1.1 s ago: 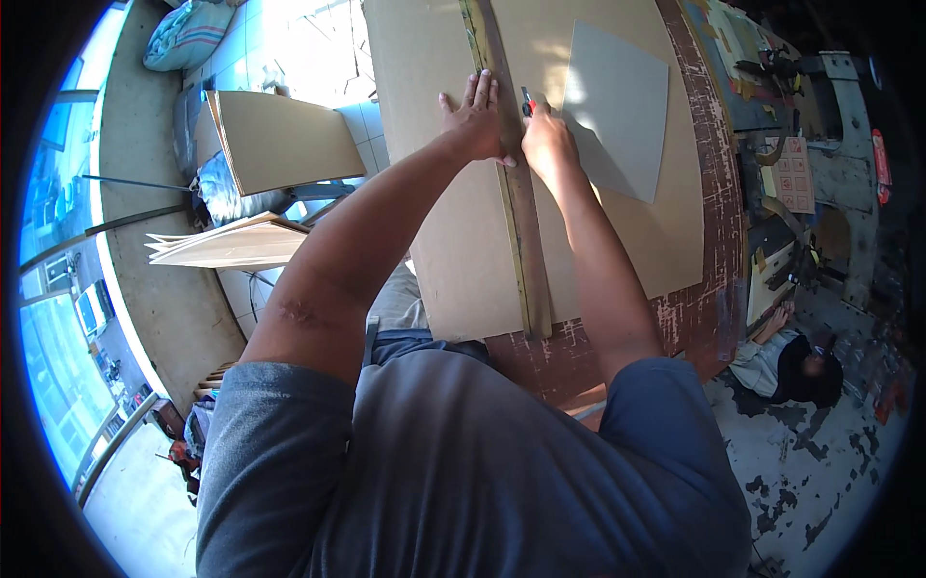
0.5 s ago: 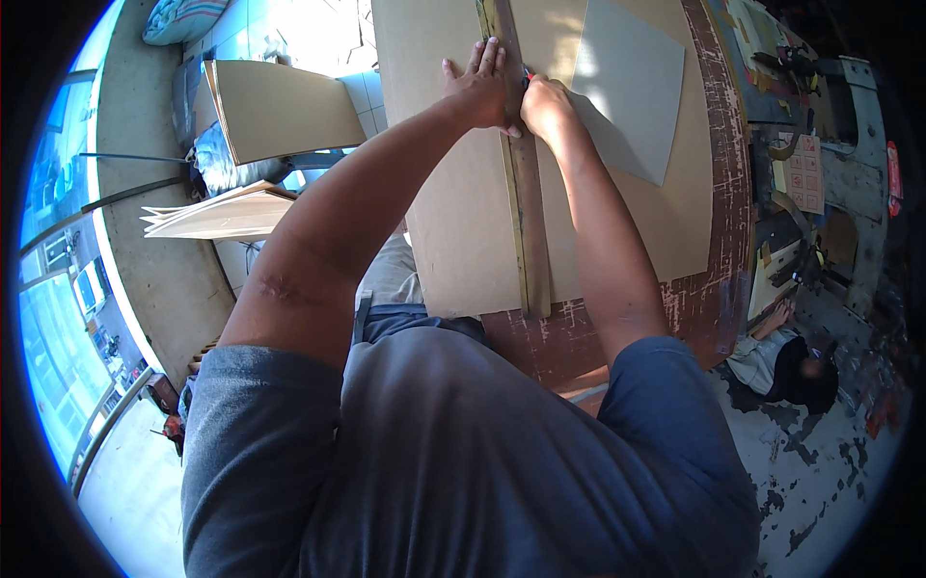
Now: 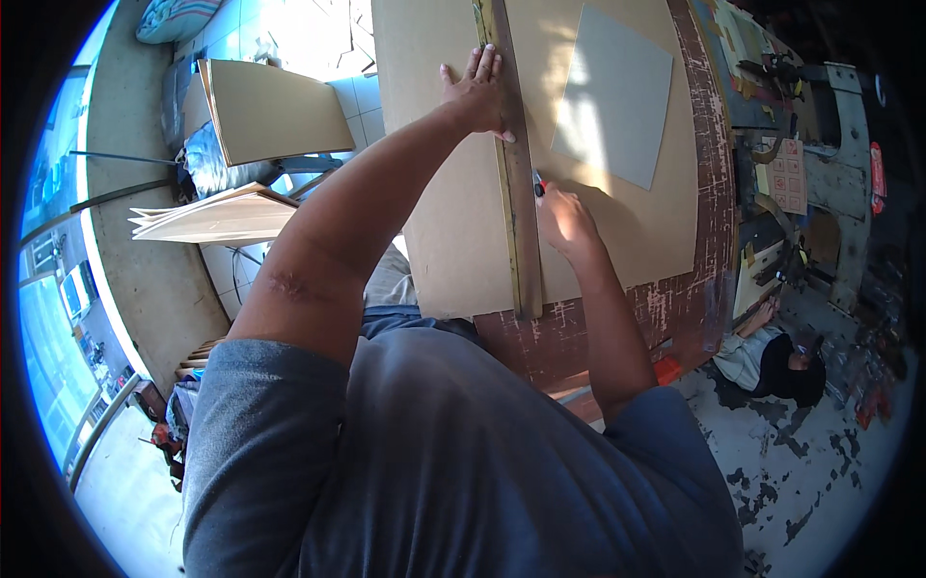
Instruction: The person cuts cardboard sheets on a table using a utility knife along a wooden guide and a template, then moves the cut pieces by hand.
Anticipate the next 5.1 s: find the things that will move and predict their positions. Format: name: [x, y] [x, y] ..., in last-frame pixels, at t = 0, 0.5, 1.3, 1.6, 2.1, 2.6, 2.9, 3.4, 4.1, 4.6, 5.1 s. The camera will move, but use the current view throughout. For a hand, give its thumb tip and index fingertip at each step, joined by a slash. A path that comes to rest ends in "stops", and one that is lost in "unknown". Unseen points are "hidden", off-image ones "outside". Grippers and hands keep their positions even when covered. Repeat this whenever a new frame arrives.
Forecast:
red utility knife: [538, 185] [532, 257] [541, 248] [571, 244] [602, 256] [611, 247] [616, 243] [625, 257] [620, 271] stops
long wooden guide strip: [514, 147] [514, 147] [498, 134] [515, 139] [590, 140] [589, 124] [590, 121] [597, 129] [597, 170] stops
brown cardboard panel: [451, 195] [451, 195] [443, 156] [454, 150] [407, 112] [369, 85] [401, 86] [424, 44] [360, 9] [358, 168] [438, 316]
left hand: [508, 139]/[496, 57] [499, 147]/[490, 65] [405, 172]/[402, 178] [390, 155]/[401, 159] [323, 120]/[346, 116] [373, 104]/[388, 109] [397, 89]/[409, 95] [424, 64]/[438, 81] outside [350, 59]/[358, 69] [361, 123]/[362, 129]
right hand: [548, 202]/[551, 197] [502, 267]/[542, 250] [511, 254]/[544, 247] [550, 238]/[558, 248] [588, 246]/[586, 260] [598, 243]/[609, 244] [608, 242]/[624, 244] [579, 257]/[603, 241] [462, 257]/[473, 231] [417, 306]/[420, 277] [411, 344]/[420, 342]

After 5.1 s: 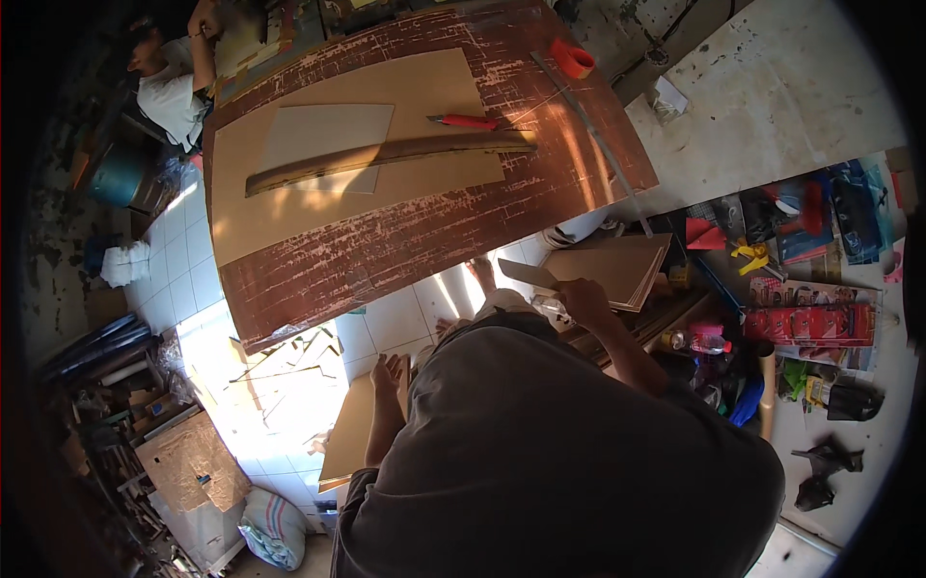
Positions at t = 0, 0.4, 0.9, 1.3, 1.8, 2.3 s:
brown cardboard panel: [530, 275] [590, 284] [600, 274] stops
left hand: [378, 351]/[384, 351] [368, 346]/[375, 346] [374, 336]/[379, 337] [378, 330]/[381, 332] [390, 341]/[396, 341] [390, 365]/[397, 365]
right hand: [558, 297]/[557, 290] [628, 288]/[634, 288] [646, 270]/[647, 274] [636, 277]/[642, 274] [592, 301]/[599, 300] [533, 251]/[538, 254]

